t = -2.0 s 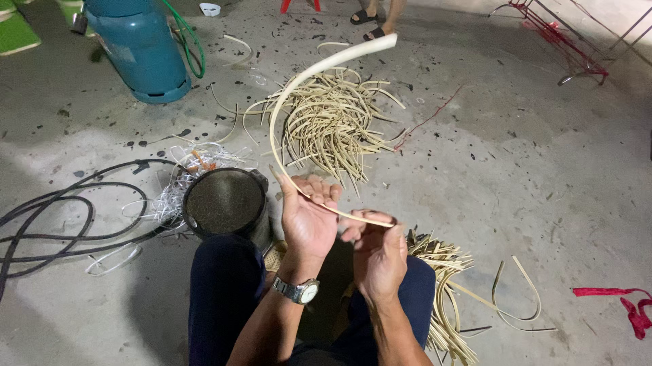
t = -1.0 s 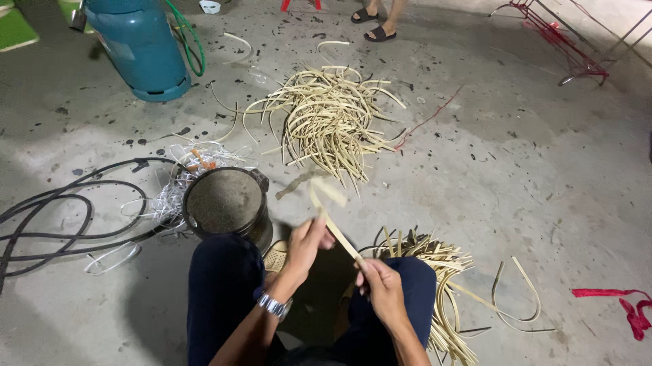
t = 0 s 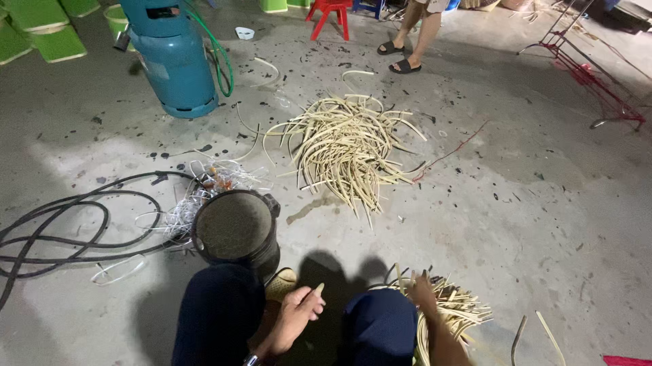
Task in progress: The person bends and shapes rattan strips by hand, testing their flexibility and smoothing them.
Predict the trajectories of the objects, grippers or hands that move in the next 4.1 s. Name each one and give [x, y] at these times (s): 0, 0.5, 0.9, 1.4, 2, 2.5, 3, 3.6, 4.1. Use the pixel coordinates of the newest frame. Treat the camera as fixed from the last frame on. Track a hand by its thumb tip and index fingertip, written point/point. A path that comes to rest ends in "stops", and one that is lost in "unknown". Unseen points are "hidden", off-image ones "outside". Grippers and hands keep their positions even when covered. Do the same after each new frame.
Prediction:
curved rattan strip: hidden hidden hidden hidden [316, 240] [265, 229] [273, 230] [263, 230] [256, 225]
left hand: [319, 291]/[323, 302] [343, 302]/[342, 318] [343, 303]/[342, 317] [337, 300]/[337, 315] [330, 273]/[343, 261] [271, 236]/[286, 240] [289, 251]/[309, 229] [285, 250]/[296, 235] [294, 250]/[315, 243]
right hand: [394, 261]/[405, 254] [424, 333]/[435, 330] [446, 324]/[457, 317] [462, 322]/[466, 316] [342, 281]/[343, 272] [391, 264]/[370, 249] [398, 255]/[390, 254] [403, 258]/[390, 256] [403, 241]/[395, 238]

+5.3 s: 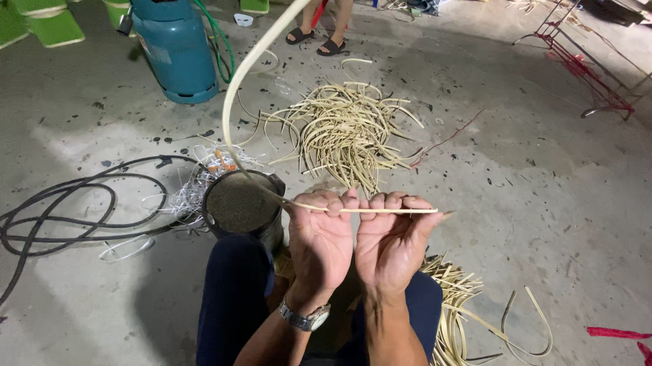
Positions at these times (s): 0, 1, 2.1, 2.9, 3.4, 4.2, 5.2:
curved rattan strip: [228, 144] [239, 150] [264, 160] [283, 163] [275, 161] [270, 157] [299, 158]
left hand: [293, 202]/[321, 208] [292, 203]/[321, 206] [306, 210]/[325, 223] [299, 203]/[327, 224] [296, 196]/[318, 219] [293, 194]/[315, 213] [302, 186]/[321, 215]
right hand: [441, 216]/[409, 202] [431, 219]/[401, 210] [436, 231]/[400, 229] [436, 234]/[400, 233] [427, 232]/[392, 235] [432, 238]/[393, 233] [430, 241]/[392, 242]

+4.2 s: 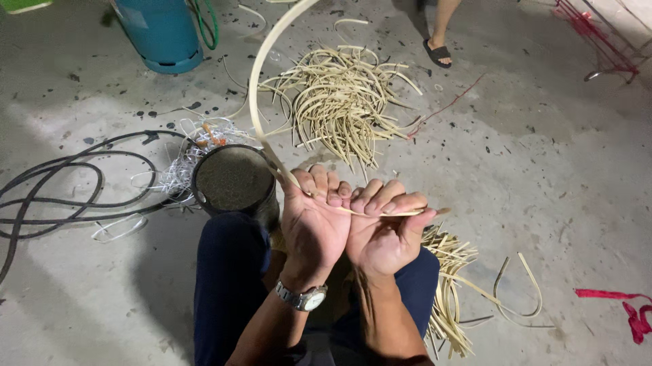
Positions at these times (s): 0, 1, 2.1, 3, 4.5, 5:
curved rattan strip: [258, 130] [290, 131] [293, 112] [317, 166] [267, 139] [283, 139]
left hand: [285, 170]/[309, 190] [294, 162]/[316, 192] [294, 165]/[318, 192] [278, 199]/[284, 189] [280, 182]/[317, 202] [291, 176]/[319, 201]
right hand: [435, 214]/[393, 210] [433, 217]/[392, 218] [427, 203]/[390, 210] [438, 157]/[422, 159] [449, 221]/[403, 210] [444, 223]/[402, 207]

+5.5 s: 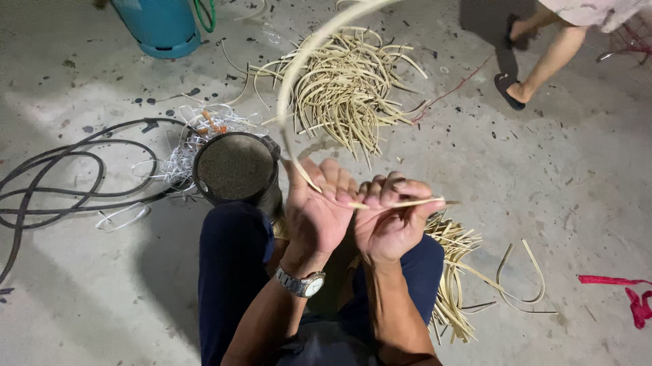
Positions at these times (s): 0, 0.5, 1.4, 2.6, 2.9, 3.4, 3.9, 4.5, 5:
curved rattan strip: [282, 122] [256, 119] [283, 120] [281, 118] [302, 130] [321, 133] hidden hidden hidden
left hand: [284, 156]/[316, 183] [271, 150]/[289, 172] [278, 139]/[303, 164] [289, 148]/[313, 163] [301, 144]/[318, 140] [322, 172]/[318, 152] [333, 218]/[336, 222] [347, 243]/[347, 241] [344, 245]/[347, 242]
right hand: [443, 206]/[399, 194] [422, 215]/[383, 199] [426, 207]/[384, 206] [414, 183]/[390, 184] [429, 186]/[402, 186] [414, 194]/[406, 196] [393, 154]/[399, 142] [412, 257]/[418, 263] [425, 261]/[430, 268]

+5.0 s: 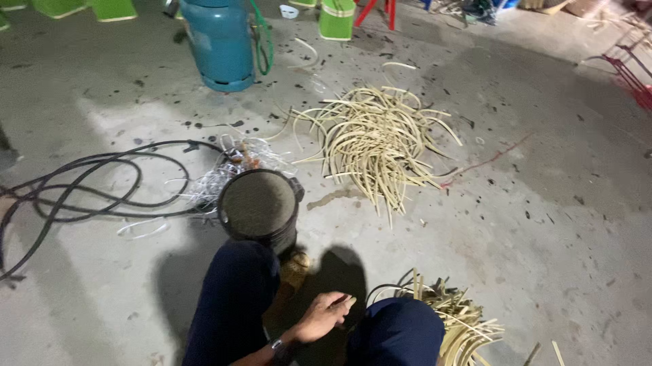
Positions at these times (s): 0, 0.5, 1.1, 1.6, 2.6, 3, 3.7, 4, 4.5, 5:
curved rattan strip: hidden [475, 296] [363, 186] [247, 188] [227, 178] [240, 178] [262, 180] [255, 177] [252, 178] [262, 182]
left hand: [350, 305]/[353, 301] [363, 292]/[366, 289] [367, 293]/[376, 279] [292, 223]/[295, 221] [295, 228]/[316, 243] [285, 234]/[314, 251] [284, 230]/[315, 253] [291, 223]/[315, 242] [285, 229]/[315, 245] [280, 222]/[306, 250]
right hand: [437, 340]/[442, 349] [466, 296]/[464, 304] [369, 245]/[368, 230] [375, 266]/[365, 244] [444, 278]/[410, 265] [441, 288]/[404, 278] [445, 292]/[405, 286] [438, 290]/[405, 276] [448, 280]/[410, 274] [449, 293]/[404, 284]

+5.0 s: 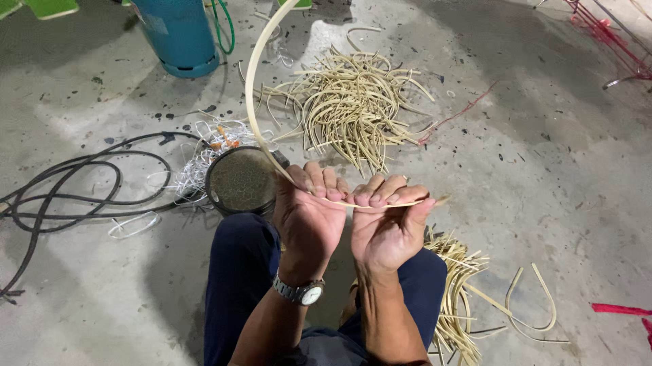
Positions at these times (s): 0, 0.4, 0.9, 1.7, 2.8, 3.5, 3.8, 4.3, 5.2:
curved rattan strip: [255, 130] [262, 128] [275, 130] [289, 125] [295, 109] [317, 157] [309, 153] [259, 131] [283, 135]
left hand: [277, 168]/[305, 190] [274, 165]/[304, 188] [280, 158]/[307, 186] [283, 148]/[310, 181] [287, 158]/[314, 192] [280, 200]/[295, 213] [277, 198]/[288, 187] [303, 176]/[331, 176] [293, 178]/[332, 200]
right hand: [434, 203]/[396, 202] [434, 201]/[394, 205] [436, 202]/[396, 205] [433, 201]/[395, 205] [436, 191]/[399, 202] [470, 146]/[448, 146] [450, 162]/[437, 162] [446, 196]/[415, 189] [451, 210]/[413, 203]

